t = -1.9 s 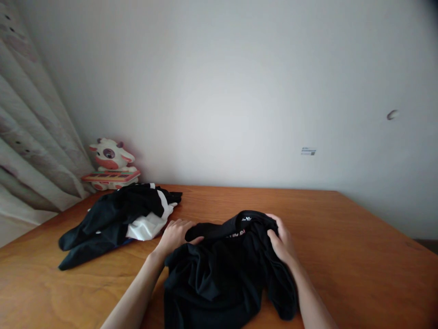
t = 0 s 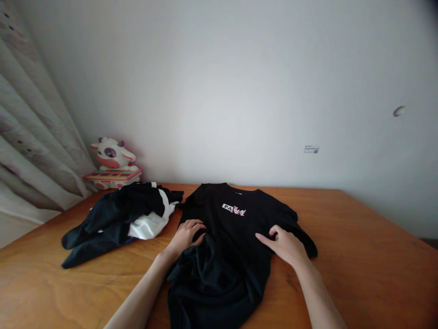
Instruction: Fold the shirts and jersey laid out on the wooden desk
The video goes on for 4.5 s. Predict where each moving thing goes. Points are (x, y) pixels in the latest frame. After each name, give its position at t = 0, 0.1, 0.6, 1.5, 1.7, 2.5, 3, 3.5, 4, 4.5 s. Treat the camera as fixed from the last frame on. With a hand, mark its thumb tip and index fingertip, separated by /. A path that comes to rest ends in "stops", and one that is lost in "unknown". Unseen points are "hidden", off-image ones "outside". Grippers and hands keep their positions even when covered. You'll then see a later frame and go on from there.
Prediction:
black T-shirt with pink and white logo: (229, 247) (230, 247) (235, 247) (237, 244) (238, 244) (234, 253) (233, 246) (232, 245) stops
left hand: (202, 234)/(205, 230) (202, 235)/(206, 230) (206, 239)/(208, 232) (211, 240)/(216, 236) (210, 244)/(216, 241) (173, 270)/(178, 259) (175, 277)/(171, 275) (188, 277)/(184, 248) (176, 260)/(176, 259) (166, 238)/(165, 247)
right hand: (261, 232)/(271, 239) (260, 236)/(270, 239) (275, 228)/(274, 226) (279, 235)/(278, 227) (279, 247)/(276, 241) (279, 299)/(276, 297) (291, 272)/(291, 269) (279, 308)/(279, 275) (310, 273)/(316, 258) (287, 312)/(294, 275)

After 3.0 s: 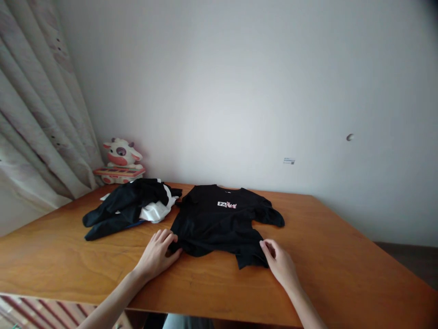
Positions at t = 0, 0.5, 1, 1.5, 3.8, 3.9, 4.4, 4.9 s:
black T-shirt with pink and white logo: (222, 227) (221, 227) (223, 221) (223, 224) (227, 243) (228, 244) (228, 242) (231, 241)
left hand: (178, 246)/(175, 244) (187, 247)/(184, 228) (180, 232)/(180, 232) (173, 216)/(171, 225) (177, 233)/(176, 223) (176, 228)/(176, 218) (176, 199)/(177, 202) (203, 213)/(206, 212)
right hand: (262, 244)/(263, 245) (252, 268)/(254, 248) (274, 244)/(281, 237) (257, 271)/(265, 249) unknown

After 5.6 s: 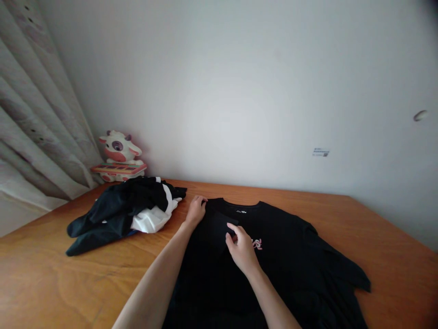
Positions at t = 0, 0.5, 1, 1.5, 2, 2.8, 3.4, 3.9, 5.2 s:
black T-shirt with pink and white logo: (250, 267) (246, 274) (243, 276) (243, 277) (244, 274) (239, 270) (237, 267) (236, 265) (237, 271)
left hand: (204, 203)/(208, 201) (201, 231)/(206, 229) (208, 292)/(202, 261) (214, 256)/(208, 265) (208, 244)/(214, 230) unknown
right hand: (228, 232)/(225, 223) (223, 235)/(219, 232) (231, 230)/(231, 224) (231, 234)/(232, 230) (215, 245)/(216, 231) (218, 225)/(218, 216) (272, 231)/(267, 220) (310, 230)/(309, 234) (304, 277)/(294, 255)

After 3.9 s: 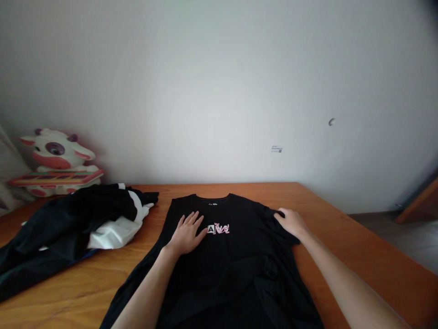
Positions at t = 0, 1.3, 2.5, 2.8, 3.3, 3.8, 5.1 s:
left hand: (207, 229)/(204, 217) (234, 230)/(228, 223) (250, 242)/(249, 235) (253, 261)/(258, 242) (252, 260)/(255, 237) (246, 241)/(242, 225) (225, 224)/(226, 219)
right hand: (273, 213)/(273, 217) (270, 252)/(263, 236) (266, 258)/(268, 257) (270, 256)/(268, 258) (272, 249)/(266, 246) (272, 250)/(269, 251) (237, 218)/(232, 214)

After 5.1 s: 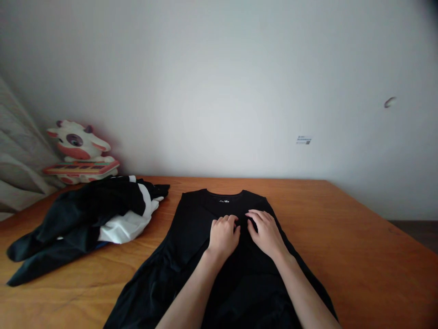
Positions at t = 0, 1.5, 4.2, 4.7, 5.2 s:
black T-shirt with pink and white logo: (224, 258) (227, 275) (226, 263) (225, 275) (223, 290)
left hand: (236, 226)/(237, 220) outside/(139, 312) (91, 307)/(95, 300) unknown
right hand: (250, 220)/(244, 215) (298, 305)/(295, 290) unknown

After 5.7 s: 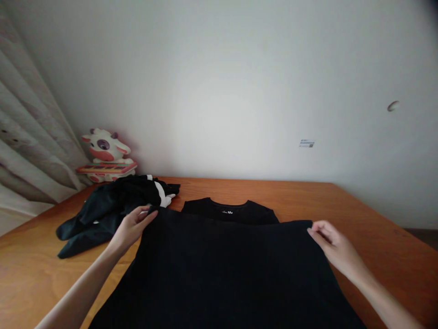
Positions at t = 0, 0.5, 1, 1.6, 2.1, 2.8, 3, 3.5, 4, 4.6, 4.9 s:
black T-shirt with pink and white logo: (227, 267) (228, 251) (233, 246) stops
left hand: (160, 216)/(156, 213) (170, 204)/(174, 203) (186, 193)/(185, 182) (229, 212)/(226, 202) (198, 206)/(195, 198) (227, 217)/(228, 207) (232, 226)/(233, 214) (231, 225)/(231, 215) (226, 222)/(231, 215) stops
right hand: (306, 231)/(311, 236) (292, 214)/(287, 214) (275, 200)/(280, 195) (231, 209)/(232, 203) (258, 209)/(263, 202) (238, 216)/(234, 208) (235, 221)/(232, 213) stops

